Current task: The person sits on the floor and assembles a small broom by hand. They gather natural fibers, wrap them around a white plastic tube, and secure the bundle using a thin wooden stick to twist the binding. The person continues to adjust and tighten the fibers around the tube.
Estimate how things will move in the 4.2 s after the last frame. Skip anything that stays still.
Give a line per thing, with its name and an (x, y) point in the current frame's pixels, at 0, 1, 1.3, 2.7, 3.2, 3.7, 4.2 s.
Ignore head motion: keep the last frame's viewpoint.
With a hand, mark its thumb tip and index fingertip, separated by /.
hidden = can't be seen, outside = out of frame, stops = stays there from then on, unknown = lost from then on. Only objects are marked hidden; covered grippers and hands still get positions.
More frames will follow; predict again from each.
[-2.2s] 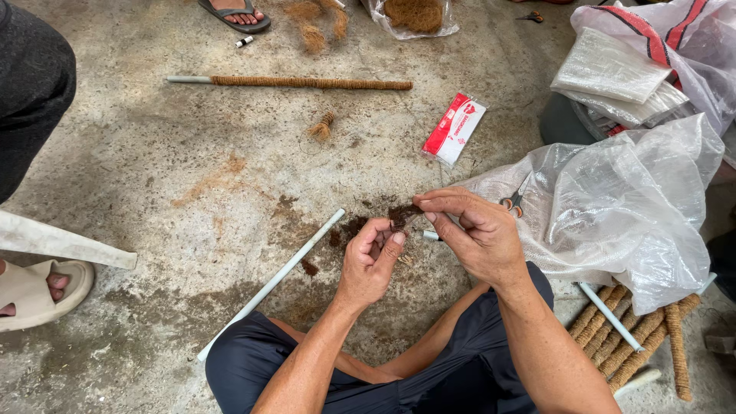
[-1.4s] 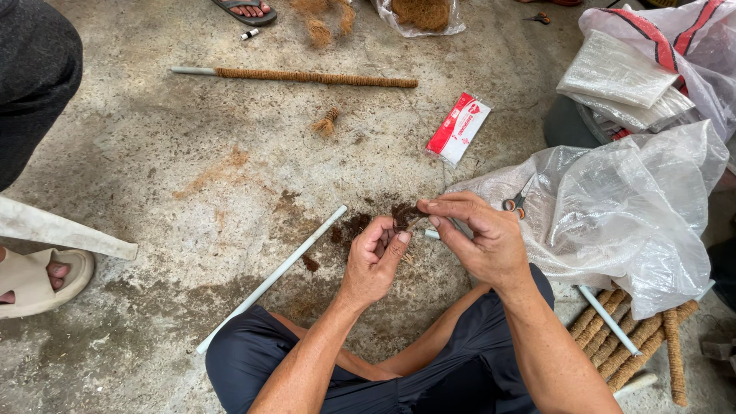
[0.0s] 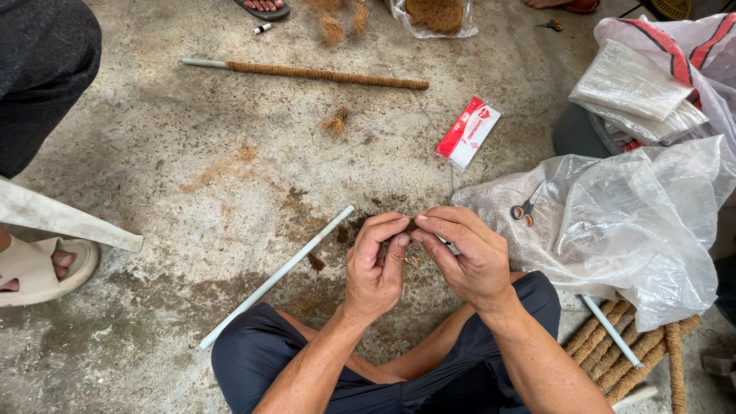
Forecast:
thin wooden stick with dark fiber-wrapped tip: (408, 228) (409, 232) (413, 234) (414, 245) (411, 239) stops
right hand: (415, 237)/(422, 219) (418, 249)/(417, 236) (429, 245)/(424, 232) (442, 245)/(424, 234) (441, 244)/(423, 231) (437, 245)/(420, 230) (435, 246)/(420, 232)

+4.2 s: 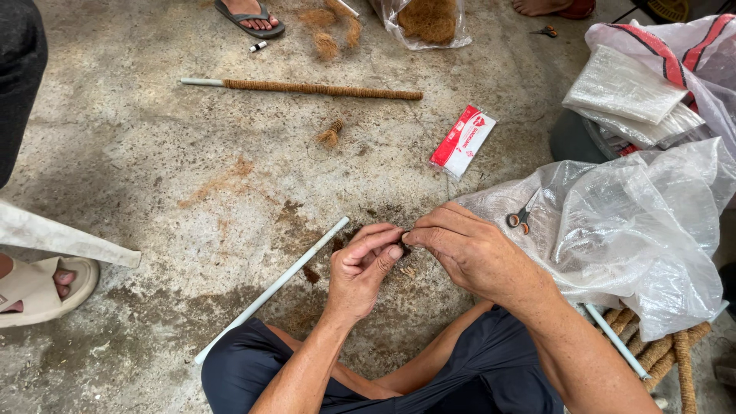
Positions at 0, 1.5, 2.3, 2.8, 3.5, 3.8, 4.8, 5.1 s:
thin wooden stick with dark fiber-wrapped tip: (404, 245) (396, 247) (381, 251) (335, 231) (306, 231) (305, 231) (332, 235) (370, 236)
tuft of dark brown fibers: hidden hidden hidden (380, 244) (379, 253) (388, 249) (406, 219) (425, 197)
left hand: (399, 255)/(399, 236) (395, 253)/(395, 247) (377, 253)/(378, 248) (335, 233)/(340, 218) (298, 224)/(305, 212) (298, 225)/(305, 213) (329, 237)/(336, 224) (370, 239)/(377, 230)
right hand: (426, 251)/(410, 238) (424, 264)/(399, 244) (404, 259)/(388, 244) (382, 237)/(377, 205) (382, 270)/(378, 261) (393, 254)/(390, 254) (416, 225)/(422, 215) (434, 207)/(450, 190)

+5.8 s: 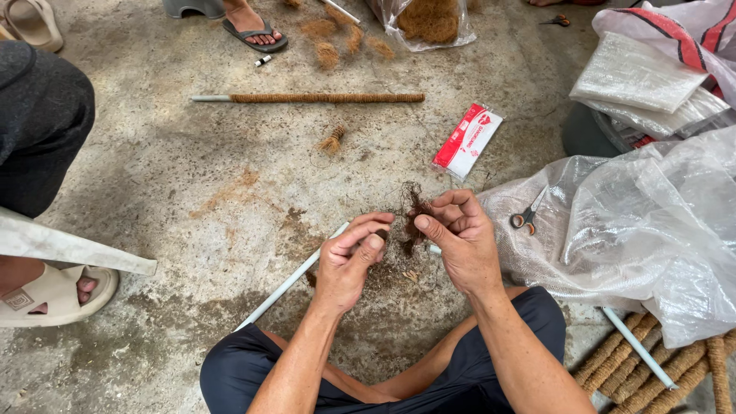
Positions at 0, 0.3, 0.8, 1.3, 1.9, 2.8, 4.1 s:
thin wooden stick with dark fiber-wrapped tip: (379, 237) (389, 241) (384, 222) (400, 213) (399, 215) (384, 210) (371, 205)
tuft of dark brown fibers: (416, 216) (398, 209) (393, 199) (412, 194) (413, 197) (414, 198) (419, 209)
left hand: (379, 241)/(387, 228) (387, 245)/(395, 232) (381, 228)/(388, 217) (397, 218)/(401, 210) (396, 219)/(401, 211) (381, 216)/(385, 207) (367, 207)/(373, 197)
right hand: (423, 219)/(436, 201) (404, 221)/(413, 209) (400, 220)/(409, 193) (421, 210)/(433, 187) (416, 214)/(424, 192) (434, 197)/(441, 182) (419, 209)/(424, 194)

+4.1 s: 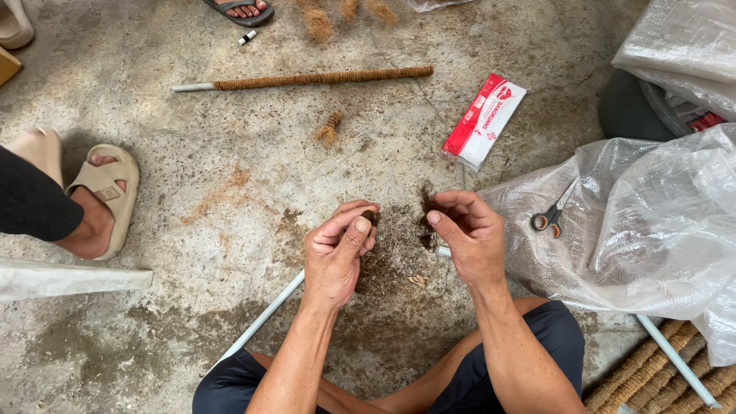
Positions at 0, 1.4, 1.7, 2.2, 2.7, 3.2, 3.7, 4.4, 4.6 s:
thin wooden stick with dark fiber-wrapped tip: (368, 220) (397, 234) (398, 235) (400, 235) (406, 237) (400, 232) (399, 234) (404, 238) (408, 237)
tuft of dark brown fibers: (430, 216) (426, 251) (418, 251) (423, 255) (427, 257) (434, 262) (440, 267) (425, 248) (426, 248)
left hand: (363, 223)/(370, 210) (393, 240)/(400, 226) (394, 241)/(401, 226) (393, 241)/(399, 225) (399, 246)/(407, 230) (393, 241)/(401, 225) (395, 251)/(399, 227) (401, 259)/(404, 229) (405, 260)/(407, 228)
right hand: (430, 216)/(436, 197) (426, 263)/(425, 251) (416, 265)/(419, 249) (408, 251)/(416, 239) (407, 247)/(420, 240) (403, 252)/(408, 237) (405, 251)/(409, 237) (412, 252)/(430, 229) (414, 250)/(431, 230)

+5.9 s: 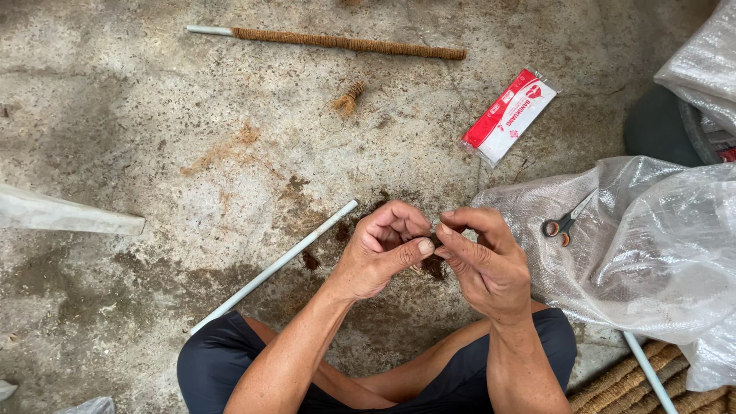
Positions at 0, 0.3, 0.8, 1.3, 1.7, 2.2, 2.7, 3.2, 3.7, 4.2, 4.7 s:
thin wooden stick with dark fiber-wrapped tip: (432, 240) (432, 243) (432, 233) (415, 235) (391, 242) (386, 264) (387, 268) (363, 280) (344, 280) (342, 273) (349, 281)
tuft of dark brown fibers: (432, 265) (438, 264) (444, 246) (415, 258) (391, 268) (382, 287) (383, 289) (386, 294) (361, 288) (353, 281) (357, 297)
left hand: (426, 246)/(425, 230) (426, 244)/(427, 239) (420, 235)/(435, 222) (416, 240)/(420, 223) (392, 238)/(396, 224) (393, 254)/(395, 242) (396, 259)/(401, 246) (393, 257)/(400, 242) (368, 243)/(381, 234) (363, 237)/(384, 220) (373, 253)/(398, 243)
right hand: (434, 254)/(439, 236) (433, 249)/(436, 237) (444, 226)/(441, 216) (422, 233)/(414, 220) (415, 254)/(379, 226) (391, 275)/(370, 249) (404, 274)/(386, 259) (397, 263)/(386, 255) (370, 251)/(358, 245) (359, 251)/(345, 229) (378, 265)/(366, 250)

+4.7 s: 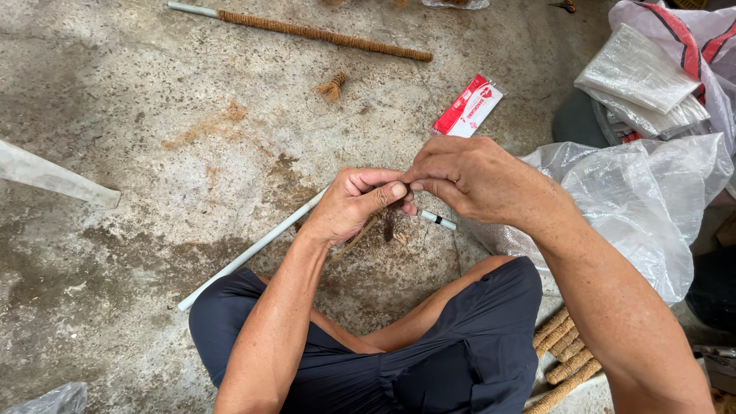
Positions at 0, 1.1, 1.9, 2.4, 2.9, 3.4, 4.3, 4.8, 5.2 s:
thin wooden stick with dark fiber-wrapped tip: (382, 212) (378, 207) (418, 207) (412, 204) (395, 175) (395, 171) (408, 186) (415, 185) (423, 189)
short pale plastic tube with black thread: (438, 220) (438, 220) (438, 220) (439, 216) (440, 214) (454, 209) (495, 124) (588, 49) (633, 37)
left hand: (400, 189)/(416, 184) (398, 185)/(407, 176) (421, 208)/(432, 201) (414, 205)/(424, 199) (391, 180)/(398, 170) (396, 175)/(404, 168) (415, 182)/(425, 179) (420, 183)/(430, 181) (425, 189)/(434, 187)
right hand: (419, 188)/(407, 178) (412, 180)/(399, 169) (449, 205)/(425, 195) (443, 202)/(420, 188) (441, 218)/(443, 204) (447, 208)/(449, 199) (487, 132)/(477, 107) (601, 32)/(581, 12) (665, 14)/(640, 9)

